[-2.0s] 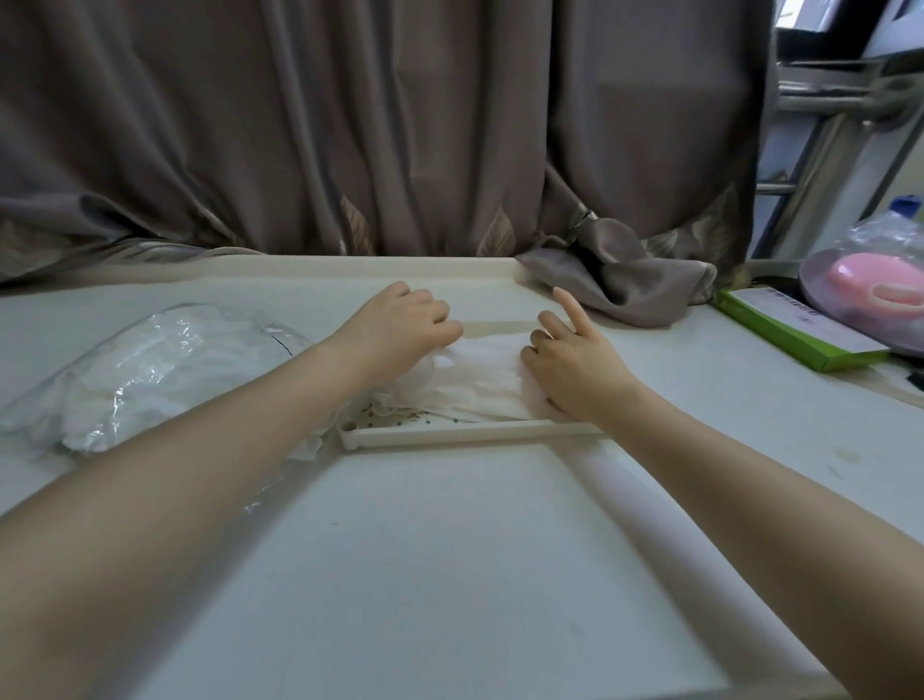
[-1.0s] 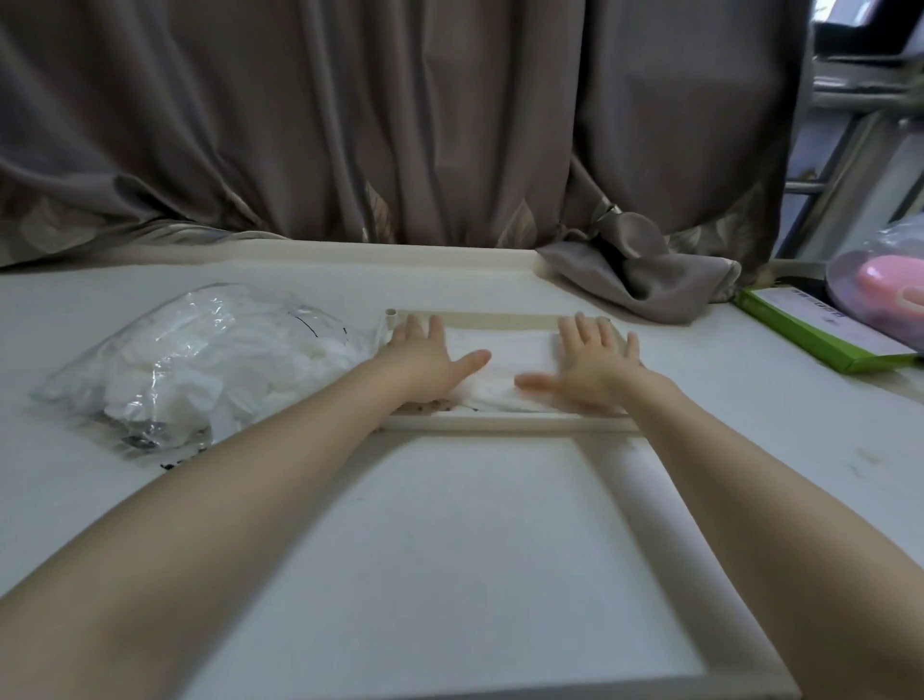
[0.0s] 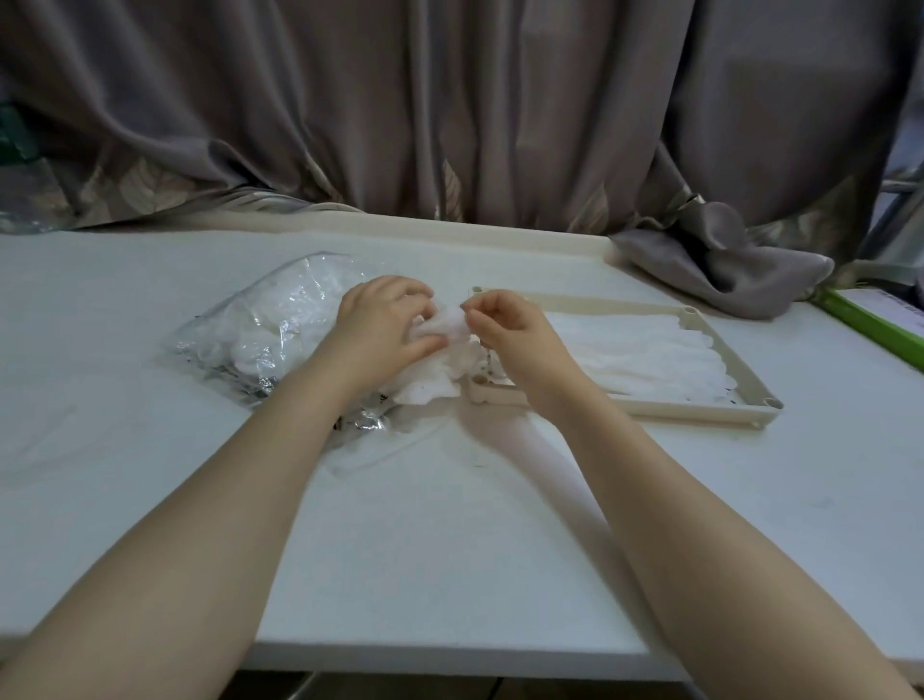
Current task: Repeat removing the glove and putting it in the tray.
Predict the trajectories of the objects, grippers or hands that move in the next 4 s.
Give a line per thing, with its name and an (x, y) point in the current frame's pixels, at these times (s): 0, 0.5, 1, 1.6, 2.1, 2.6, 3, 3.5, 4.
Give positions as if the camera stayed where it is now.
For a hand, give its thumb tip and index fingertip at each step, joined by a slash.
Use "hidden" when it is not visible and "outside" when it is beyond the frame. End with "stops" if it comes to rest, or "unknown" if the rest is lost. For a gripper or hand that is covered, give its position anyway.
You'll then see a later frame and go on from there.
white disposable glove: (445, 343) (431, 355) (476, 326) (521, 280) (502, 334) (580, 292) (618, 293) (640, 363) (671, 345)
left hand: (452, 335)/(433, 312) (400, 334)/(450, 312) (447, 341)/(421, 343) (406, 325)/(415, 291) (363, 356)/(407, 281) (384, 363)/(386, 369) (582, 326)/(569, 331) (633, 274)/(642, 274) (587, 259)/(611, 275)
right hand: (464, 317)/(460, 314) (456, 349)/(443, 350) (511, 309)/(507, 304) (607, 252)/(631, 263) (584, 299)/(595, 287) (644, 258)/(690, 251) (691, 260)/(710, 254) (661, 278)/(627, 274) (747, 314)/(679, 311)

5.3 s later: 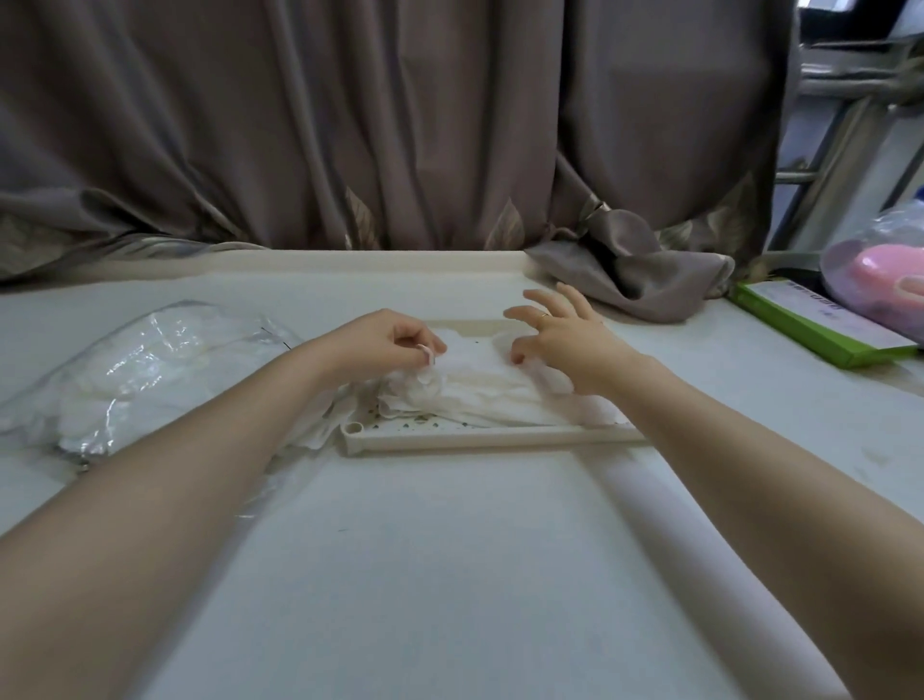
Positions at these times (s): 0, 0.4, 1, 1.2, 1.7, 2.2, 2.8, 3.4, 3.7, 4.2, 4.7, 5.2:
white disposable glove: (484, 375) (491, 383) (488, 373) (487, 362) (423, 405) stops
white disposable glove: hidden hidden hidden hidden hidden hidden (282, 397) (302, 437) (304, 401) (322, 406) (399, 376) (540, 332)
left hand: (431, 360)/(432, 370) (422, 376)/(421, 386) (479, 400)/(422, 333) (479, 390)/(425, 329) (290, 381)/(323, 366) (329, 420)/(317, 412) (264, 363)/(254, 364) (276, 337)/(254, 350) (299, 382)/(239, 401) (280, 283)/(288, 285) (374, 243)/(404, 264) (449, 237)/(472, 250)
right hand: (553, 362)/(513, 356) (581, 386)/(593, 378) (511, 413)/(530, 338) (507, 397)/(539, 325) (327, 394)/(313, 396) (345, 411)/(349, 410) (376, 323)/(367, 303) (281, 389)/(332, 398) (353, 352)/(348, 371) (378, 370)/(371, 332) (437, 350)/(409, 353) (554, 303)/(565, 325)

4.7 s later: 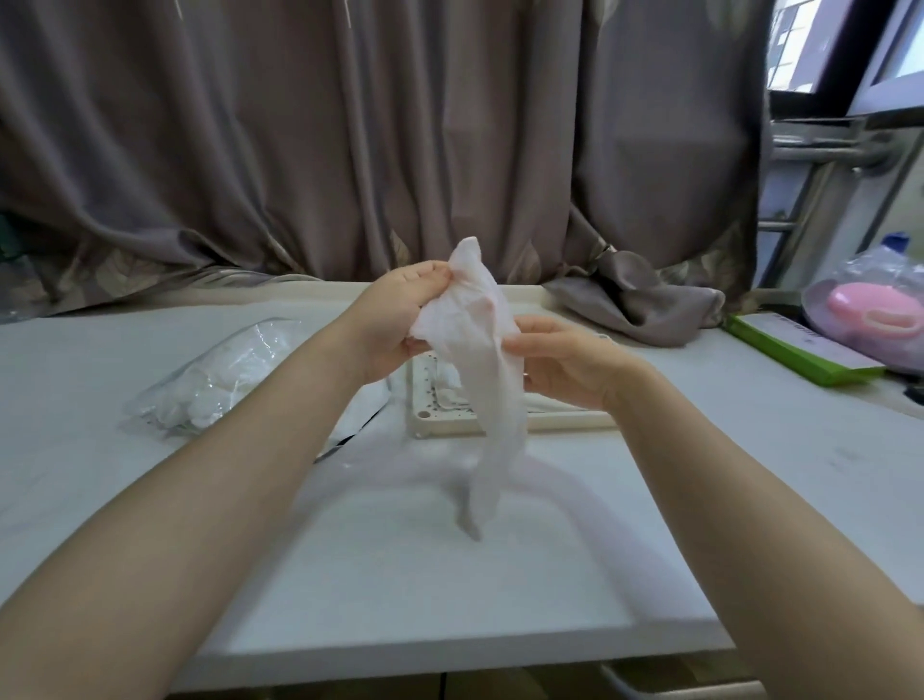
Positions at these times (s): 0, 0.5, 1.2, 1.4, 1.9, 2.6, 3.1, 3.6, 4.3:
white disposable glove: (484, 354) (569, 338) (527, 370) (523, 374) (531, 368) (539, 377) stops
white disposable glove: hidden hidden hidden hidden hidden hidden (351, 394) (325, 421) (386, 381)
left hand: (452, 269)/(475, 284) (495, 268)/(513, 279) (489, 338)/(482, 345) (471, 350)/(469, 356) (531, 383)/(502, 344) (359, 360)/(371, 356) (328, 378)/(348, 345) (308, 384)/(347, 376) (348, 416)/(344, 411)
right hand: (499, 345)/(479, 346) (576, 320)/(586, 337) (559, 384)/(549, 386) (555, 358)/(581, 381) (525, 408)/(537, 355) (405, 363)/(384, 368) (361, 398)/(375, 386) (336, 427)/(336, 408) (425, 340)/(426, 323)

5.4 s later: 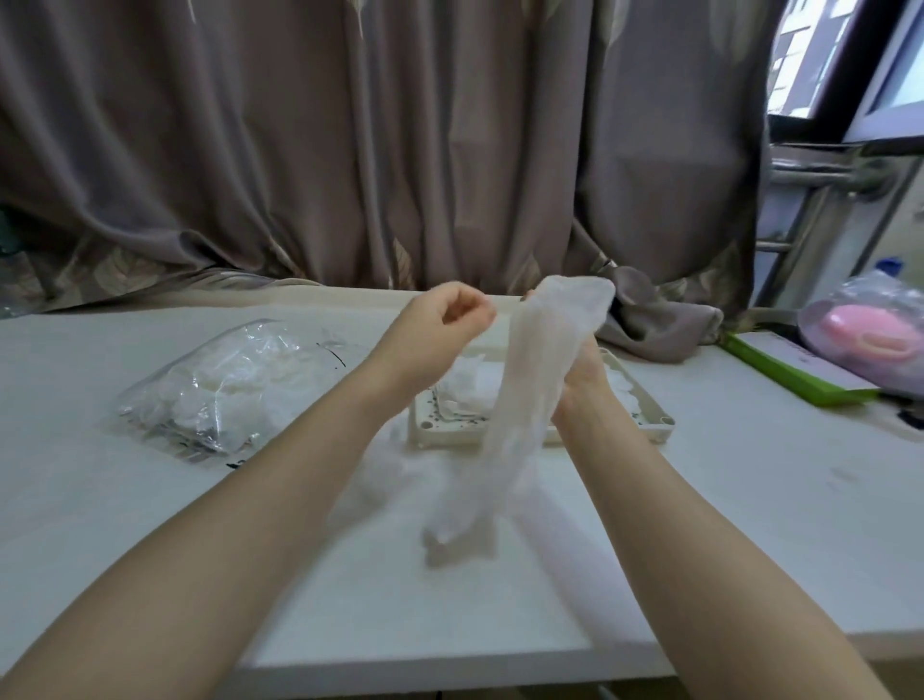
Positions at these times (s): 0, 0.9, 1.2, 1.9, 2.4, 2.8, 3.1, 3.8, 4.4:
white disposable glove: (527, 382) (565, 392) (561, 393) (577, 363) (546, 379) (531, 379) (533, 392) stops
white disposable glove: (378, 462) (378, 462) (378, 462) (378, 462) (378, 462) (378, 462) (390, 450) (406, 372) (456, 413)
left hand: (493, 302)/(499, 316) (566, 328)/(538, 314) (537, 314)/(536, 312) (487, 332)/(501, 341) (514, 366)/(516, 334) (490, 376)/(475, 360) (412, 350)/(434, 330) (375, 374)/(373, 392) (456, 353)/(478, 351)
right hand: (515, 322)/(527, 314) (545, 308)/(534, 294) (541, 325)/(538, 302) (586, 349)/(604, 357) (515, 372)/(520, 336) (532, 376)/(554, 361) (385, 446)/(403, 441) (463, 305)/(462, 315) (506, 343)/(500, 335)

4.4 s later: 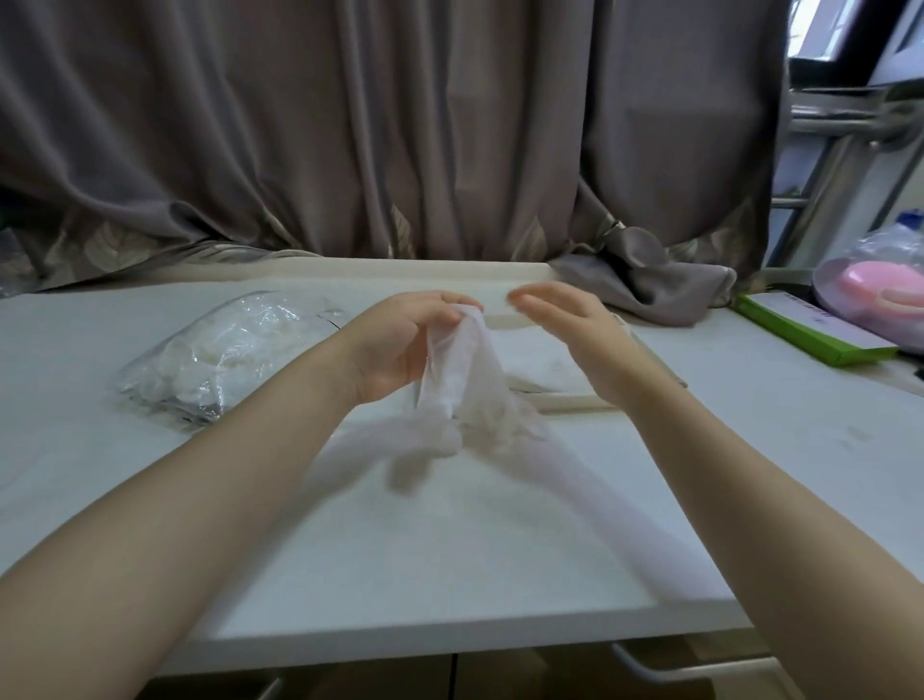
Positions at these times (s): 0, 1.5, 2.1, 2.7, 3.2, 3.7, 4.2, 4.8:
white disposable glove: (465, 378) (539, 348) (505, 345) stops
white disposable glove: hidden hidden hidden hidden (385, 328) (375, 309) (431, 339) (527, 356)
left hand: (462, 319)/(485, 316) (528, 381)/(501, 339) (467, 322)/(473, 308) (343, 345)/(359, 345) (363, 346)/(364, 364) (381, 328)/(374, 323) (409, 341)/(436, 333) (467, 257)/(481, 267)
right hand: (514, 307)/(507, 299) (533, 390)/(538, 342) (478, 298)/(482, 291) (367, 375)/(370, 365) (431, 318)/(416, 321) (405, 302)/(402, 312) (470, 255)/(443, 269) (482, 303)/(486, 324)

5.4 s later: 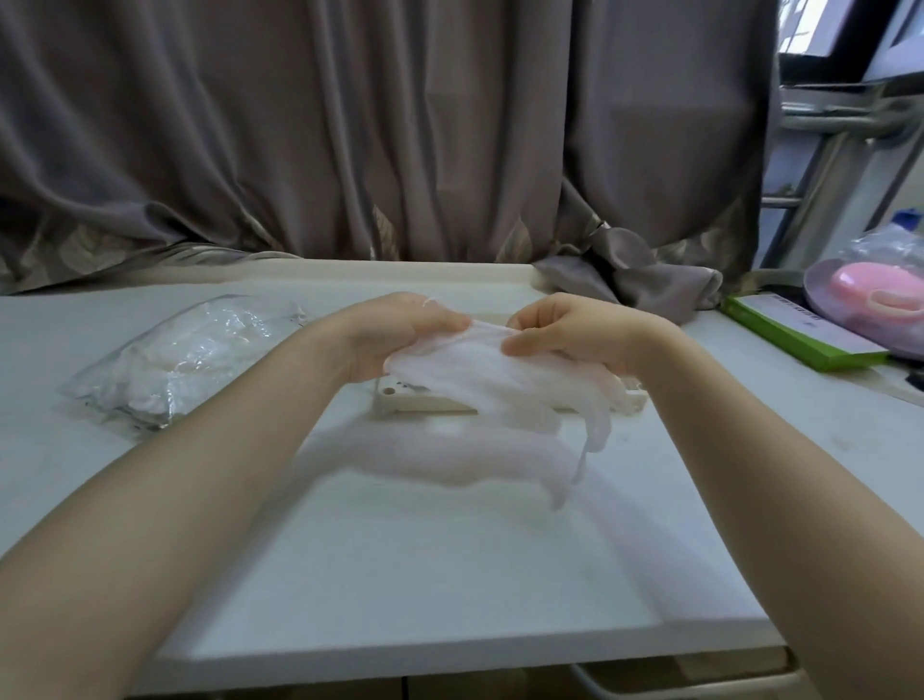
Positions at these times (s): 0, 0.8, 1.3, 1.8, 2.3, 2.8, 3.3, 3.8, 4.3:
white disposable glove: (498, 375) (500, 357) (517, 343) (506, 354) (512, 356) (502, 356) stops
left hand: (471, 329)/(472, 343) (446, 300)/(458, 288) (450, 301)/(484, 305) (496, 362)/(471, 331) (472, 347)/(455, 316) (271, 335)/(302, 338) (269, 362)/(275, 329) (283, 367)/(281, 334) (272, 362)/(302, 349)
right hand: (501, 351)/(505, 361) (556, 310)/(562, 336) (570, 300)/(563, 304) (540, 365)/(523, 340) (547, 352)/(552, 295) (320, 380)/(296, 384) (317, 373)/(307, 376) (343, 323)/(333, 327) (313, 368)/(313, 374)

